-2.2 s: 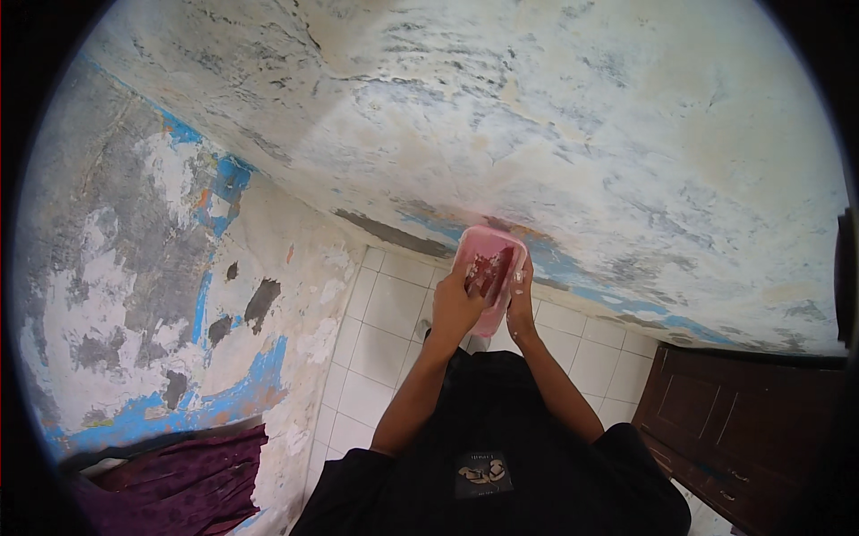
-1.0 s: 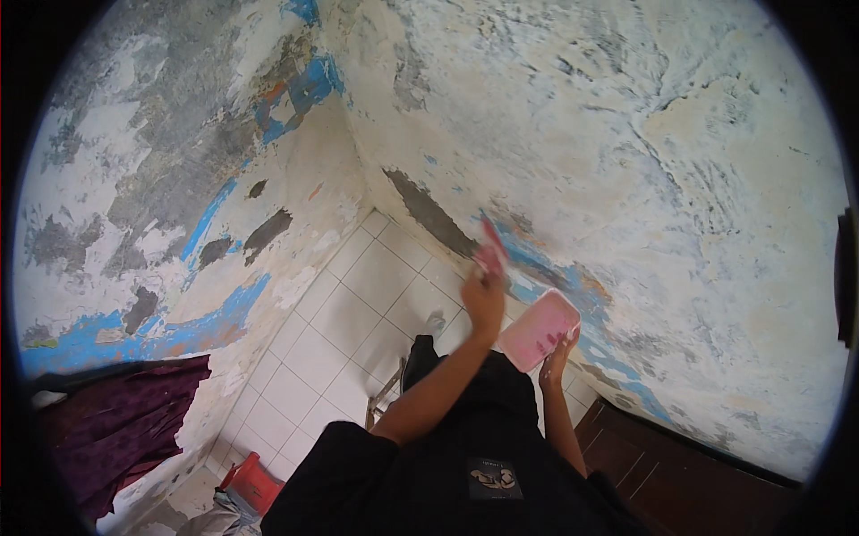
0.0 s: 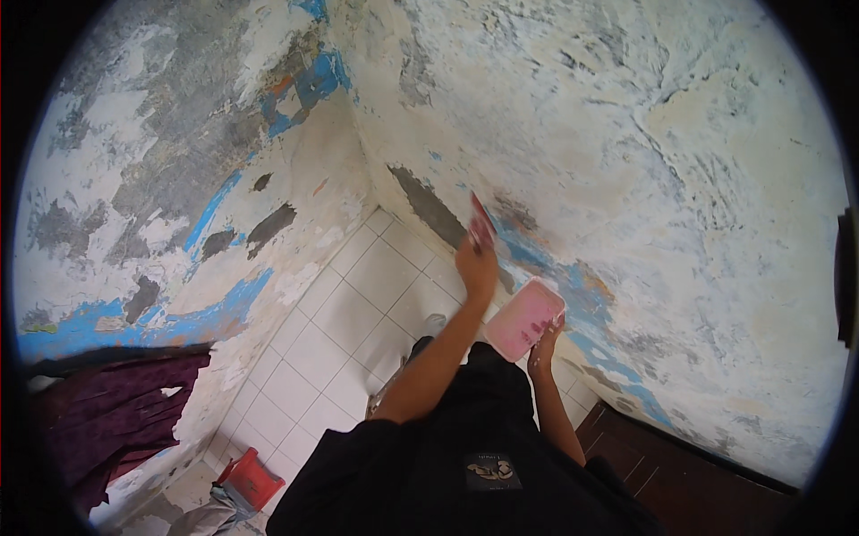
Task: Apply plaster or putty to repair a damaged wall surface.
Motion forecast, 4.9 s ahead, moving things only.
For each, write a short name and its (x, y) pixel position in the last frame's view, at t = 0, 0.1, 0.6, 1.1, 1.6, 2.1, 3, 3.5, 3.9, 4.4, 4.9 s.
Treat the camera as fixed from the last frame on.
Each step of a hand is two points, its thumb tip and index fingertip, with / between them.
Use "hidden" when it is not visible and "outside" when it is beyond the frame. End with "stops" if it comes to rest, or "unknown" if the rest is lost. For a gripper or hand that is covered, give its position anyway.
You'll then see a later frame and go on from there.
red plastic putty scraper: (481, 224) (457, 204) (503, 214) (459, 203) (489, 205) (489, 235) (538, 231) (491, 217) (458, 196) (462, 213) (488, 257)
pink plastic tub: (523, 319) (512, 320) (522, 320) (522, 324) (526, 325) (531, 329) (526, 332) (527, 328) (528, 325) (516, 316) (515, 301)
left hand: (488, 239)/(489, 226) (466, 212)/(469, 209) (510, 229)/(504, 210) (462, 211)/(467, 212) (505, 238)/(503, 216) (485, 256)/(483, 240) (537, 254)/(537, 231) (500, 230)/(499, 223) (477, 212)/(469, 194) (467, 221)/(468, 212) (476, 265)/(476, 259)

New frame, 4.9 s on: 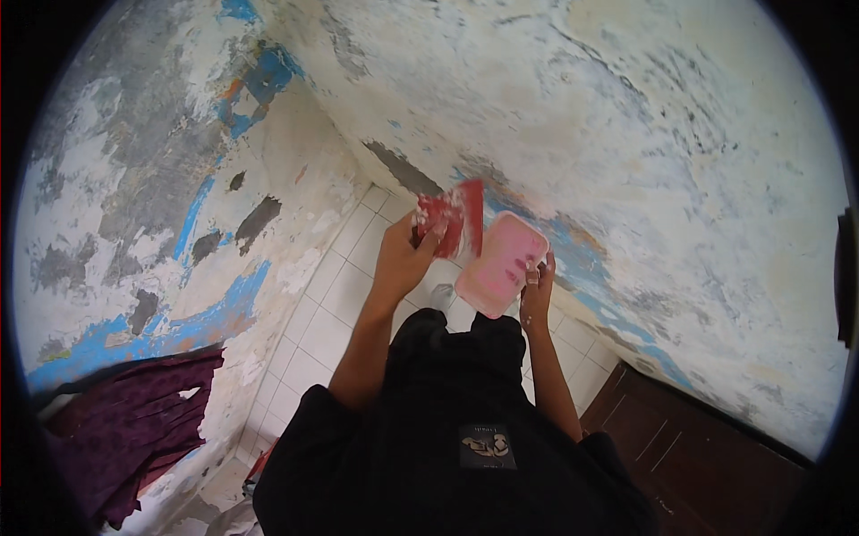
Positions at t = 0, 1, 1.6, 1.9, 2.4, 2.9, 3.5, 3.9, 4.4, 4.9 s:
red plastic putty scraper: (452, 220) (498, 273) (484, 253) (493, 257) (495, 256) (500, 256) (498, 261) (505, 261) (501, 269) (488, 266)
pink plastic tub: (502, 264) (495, 249) (495, 255) (500, 253) (504, 253) (505, 254) (504, 259) (510, 258) (508, 263) (524, 256)
left hand: (439, 231)/(440, 224) (486, 274)/(497, 257) (468, 261)/(474, 249) (473, 263)/(479, 253) (474, 263)/(479, 249) (483, 263)/(486, 246) (480, 267)/(480, 257) (486, 267)/(488, 252) (489, 271)/(491, 261) (477, 265)/(480, 258)
right hand: (529, 264)/(545, 247) (518, 263)/(534, 245) (519, 261)/(532, 238) (520, 260)/(531, 236) (526, 260)/(535, 236) (527, 260)/(535, 237) (528, 266)/(531, 242) (536, 266)/(536, 241) (536, 271)/(535, 244) (547, 267)/(553, 246)

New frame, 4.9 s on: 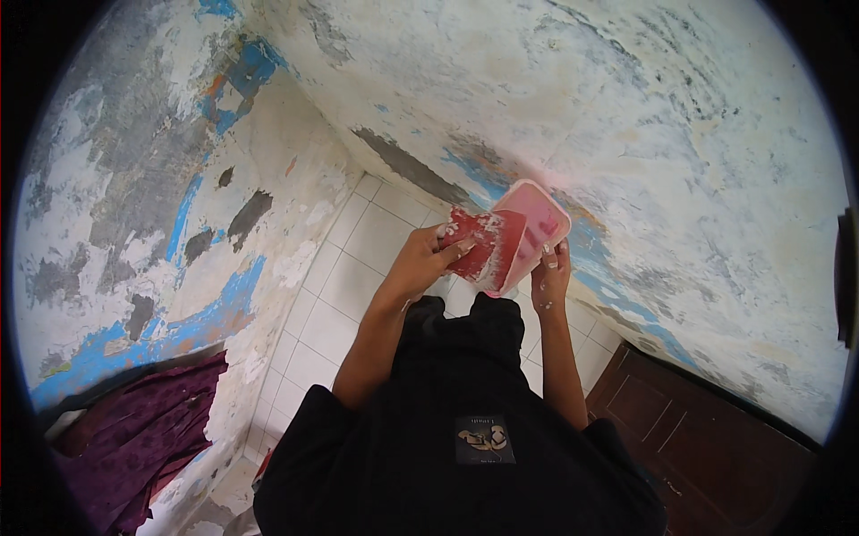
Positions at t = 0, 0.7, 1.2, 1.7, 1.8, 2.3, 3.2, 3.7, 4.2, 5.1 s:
red plastic putty scraper: (485, 245) (490, 174) (469, 136) (560, 220) (573, 223) (589, 254) (621, 259) (563, 186) (613, 246) (620, 231)
pink plastic tub: (521, 234) (526, 276) (535, 289) (536, 292) (542, 289) (537, 287) (552, 296) (593, 323) (596, 332) (586, 346)
left hand: (472, 244)/(476, 238) (497, 181)/(490, 168) (475, 165)/(465, 145) (565, 229)/(555, 210) (561, 244)/(558, 221) (583, 273)/(583, 248) (611, 280)/(614, 250) (561, 206)/(561, 191) (596, 273)/(601, 254) (613, 254)/(623, 232)
right hand: (546, 244)/(551, 223) (552, 282)/(564, 271) (558, 295)/(569, 283) (560, 296)/(571, 285) (562, 295)/(573, 284) (565, 296)/(573, 285) (583, 307)/(590, 297) (612, 328)/(617, 316) (616, 337)/(620, 325) (607, 353)/(613, 341)

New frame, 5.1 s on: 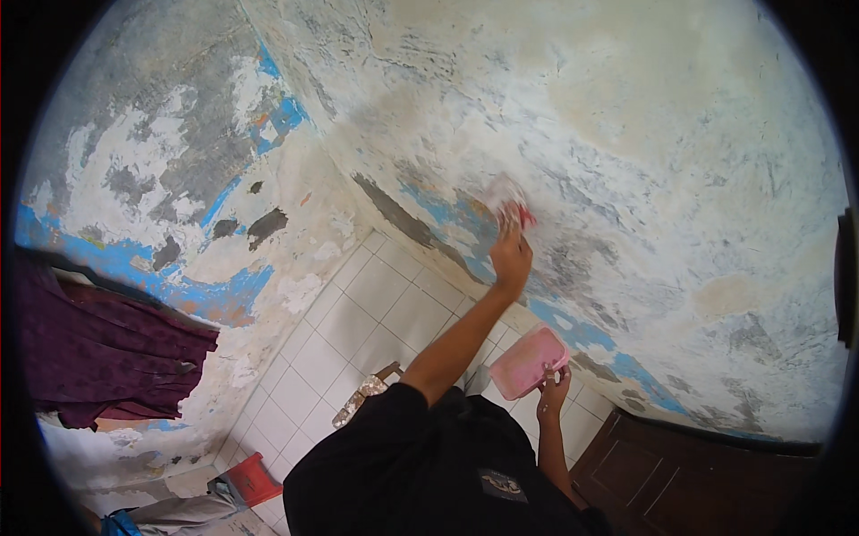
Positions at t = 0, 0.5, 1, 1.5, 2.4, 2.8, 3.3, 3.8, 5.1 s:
red plastic putty scraper: (514, 213) (475, 339) (494, 402) (500, 453) (423, 503) (388, 505) (359, 466) (369, 444) hidden
pink plastic tub: (528, 362) (528, 377) (550, 434) (544, 485) outside (395, 535) (362, 479) (370, 452) (349, 469)
left hand: (514, 236)/(514, 213) (470, 331)/(468, 330) (487, 392)/(489, 396) (496, 442)/(496, 444) (423, 509)/(413, 504) (385, 508)/(380, 503) (358, 466)/(354, 462) (364, 446)/(360, 441) (389, 437)/(395, 426)
right hand: (548, 367)/(561, 361) (550, 382)/(553, 368) (554, 406)/(547, 394) (548, 449)/(538, 436) (473, 506)/(474, 492) (431, 501)/(432, 490) (391, 469)/(396, 462) (386, 457)/(395, 452) (400, 438)/(404, 433)

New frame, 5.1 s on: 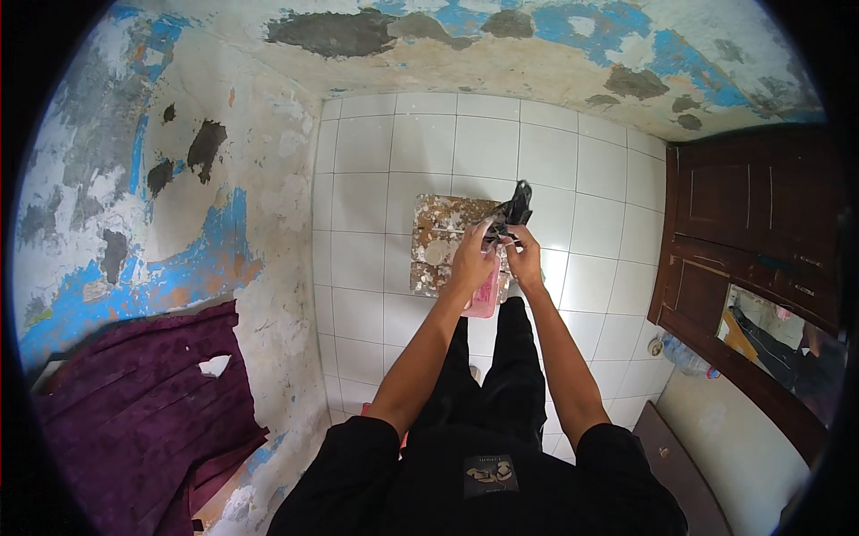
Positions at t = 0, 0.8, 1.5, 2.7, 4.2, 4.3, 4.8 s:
black plastic bag: (509, 217) (531, 224) (505, 302) (481, 319) (479, 303) stops
left hand: (490, 244)/(489, 224) (500, 269)/(500, 255) (505, 360)/(500, 355) (496, 339)/(454, 309) (478, 318)/(470, 317) (478, 317)/(472, 315) (480, 311)/(471, 312)
right hand: (504, 237)/(504, 228) (537, 278)/(555, 250) (525, 285)/(495, 285) (501, 308)/(479, 308) (496, 314)/(482, 308) stops

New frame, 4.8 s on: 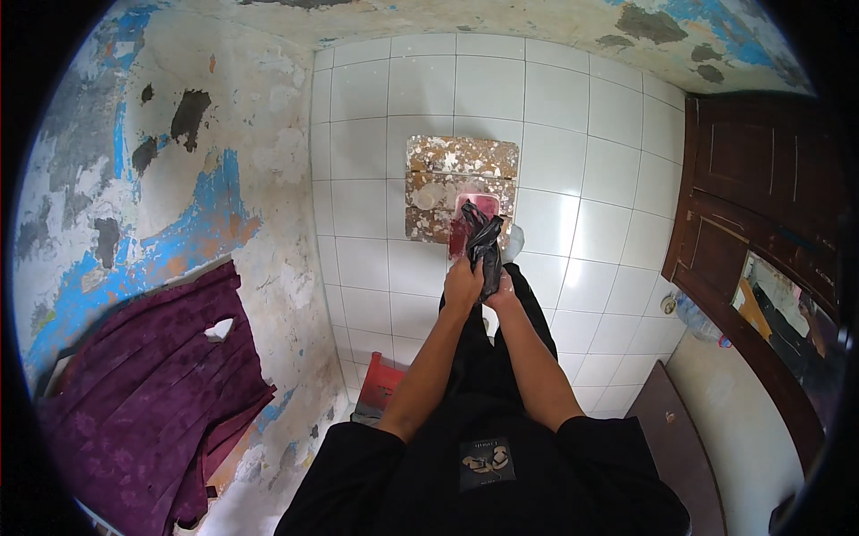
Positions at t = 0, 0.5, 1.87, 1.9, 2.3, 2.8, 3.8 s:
left hand: (480, 259)/(471, 260) (474, 252)/(466, 254) (465, 246)/(461, 251) stops

